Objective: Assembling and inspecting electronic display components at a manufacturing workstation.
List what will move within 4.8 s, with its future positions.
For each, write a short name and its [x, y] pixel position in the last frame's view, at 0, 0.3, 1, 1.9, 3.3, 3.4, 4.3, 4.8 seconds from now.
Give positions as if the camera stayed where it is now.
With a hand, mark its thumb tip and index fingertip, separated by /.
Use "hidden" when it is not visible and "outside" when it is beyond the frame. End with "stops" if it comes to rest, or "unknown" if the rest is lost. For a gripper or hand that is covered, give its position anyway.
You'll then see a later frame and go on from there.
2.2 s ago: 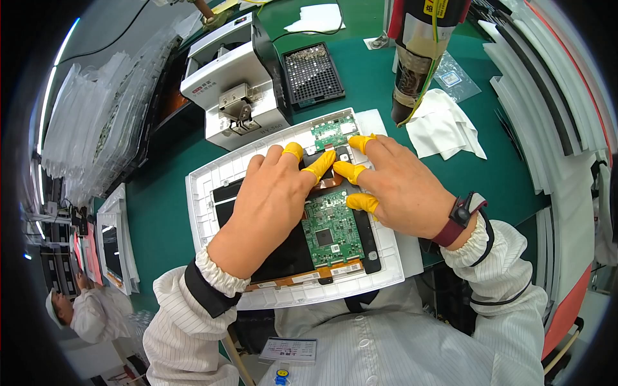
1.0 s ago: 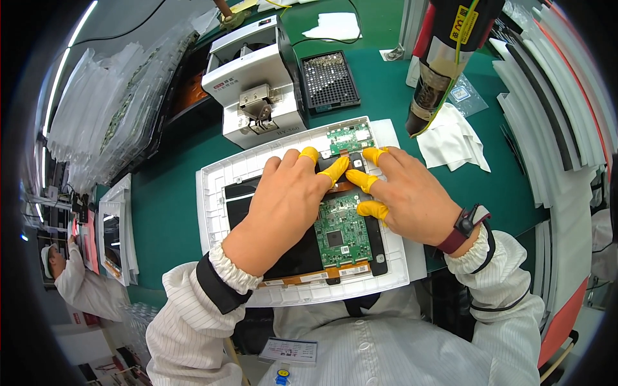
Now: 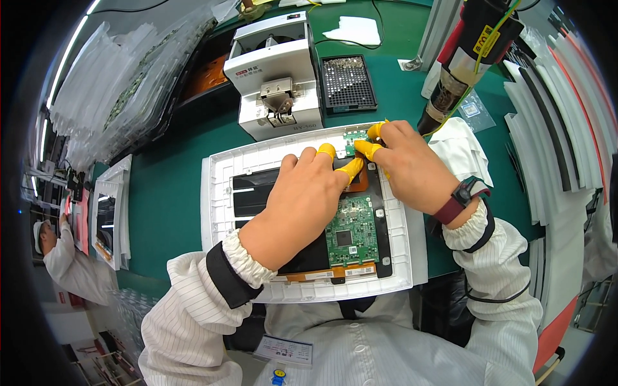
left hand: [329, 190]/[337, 180] [331, 187]/[338, 180] [321, 189]/[335, 170] [347, 326]/[346, 317] [318, 254]/[316, 261] [318, 253]/[316, 260] [316, 241]/[322, 236] [315, 248]/[322, 237]
right hand: [390, 162]/[372, 148] [391, 163]/[373, 152] [427, 207]/[419, 187] [445, 242]/[451, 228] [364, 259]/[364, 245] [361, 254]/[360, 240] [348, 245]/[353, 229] [351, 250]/[354, 231]

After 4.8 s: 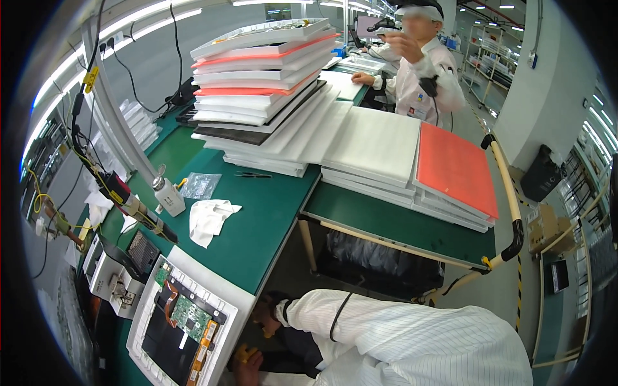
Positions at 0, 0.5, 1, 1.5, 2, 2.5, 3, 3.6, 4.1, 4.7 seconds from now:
right hand: [266, 333]/[256, 322] [267, 334]/[259, 323] [268, 335]/[259, 321] [270, 336]/[260, 325] [272, 336]/[258, 322] [271, 337]/[259, 323] [271, 334]/[259, 321] [272, 334]/[260, 324] [267, 334]/[259, 325] [322, 279]/[314, 276]

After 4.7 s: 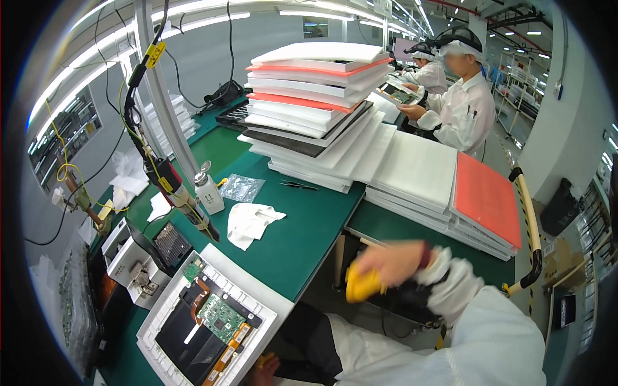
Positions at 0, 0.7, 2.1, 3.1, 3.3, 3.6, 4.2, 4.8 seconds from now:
white foam sheet: [319, 52] [325, 46] [425, 174] [418, 166] [415, 166] [416, 161] [478, 115] [465, 169]
right hand: [362, 291]/[353, 288] [388, 44]/[385, 50] [384, 194]/[374, 199] [451, 167]/[451, 170] [448, 165]/[446, 167] [454, 156]/[451, 156] [514, 143]/[507, 147] [502, 177]/[495, 182]

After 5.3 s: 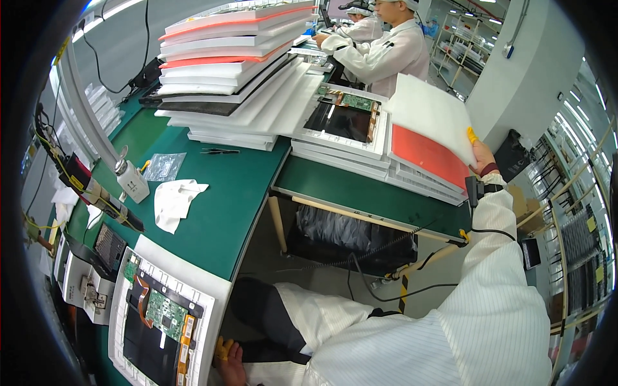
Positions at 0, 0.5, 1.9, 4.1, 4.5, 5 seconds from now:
white foam sheet: [432, 114] [430, 131] [456, 61] [377, 120] stops
white foam sheet: [388, 106] [389, 128] [411, 26] hidden hidden hidden
red foam sheet: [430, 156] [430, 156] [420, 68] [359, 148] stops
left hand: [221, 350]/[221, 339] [218, 351]/[218, 339] [218, 350]/[218, 340] [226, 362]/[226, 352] [218, 351]/[220, 342] [219, 352]/[219, 341]
right hand: [471, 132]/[463, 137] [461, 144]/[464, 149] [492, 92]/[481, 91] [457, 279]/[427, 345] [491, 280]/[475, 321] [509, 267]/[505, 320]

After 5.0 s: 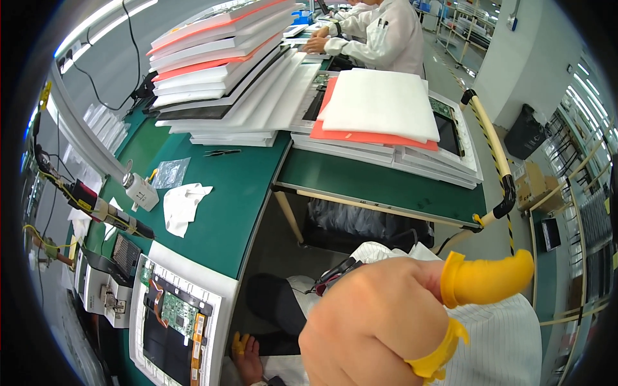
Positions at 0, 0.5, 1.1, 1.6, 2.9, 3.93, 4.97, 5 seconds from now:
right hand: [506, 281]/[475, 362] [476, 297]/[414, 373] [249, 263]/[244, 265] [231, 189]/[226, 192] [212, 207]/[209, 209] [211, 216]/[207, 218] [205, 219]/[204, 222] [204, 219]/[203, 222]

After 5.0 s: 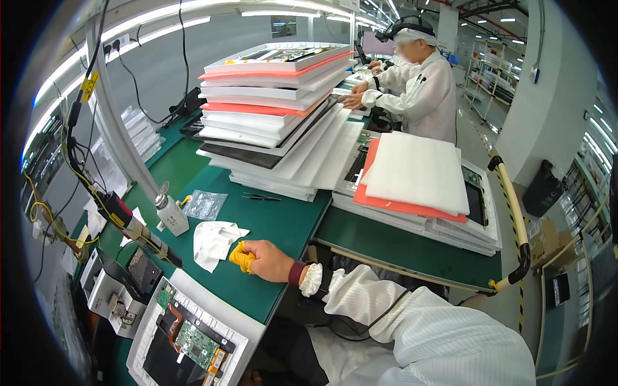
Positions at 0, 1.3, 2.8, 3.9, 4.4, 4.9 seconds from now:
left hand: [255, 375]/[247, 373] [247, 379]/[240, 375] [244, 378]/[239, 374] outside outside outside
right hand: [239, 258]/[237, 260] [242, 256]/[239, 259] [242, 256]/[239, 258] [223, 319]/[223, 305] [211, 316]/[217, 311] [208, 306]/[200, 314]

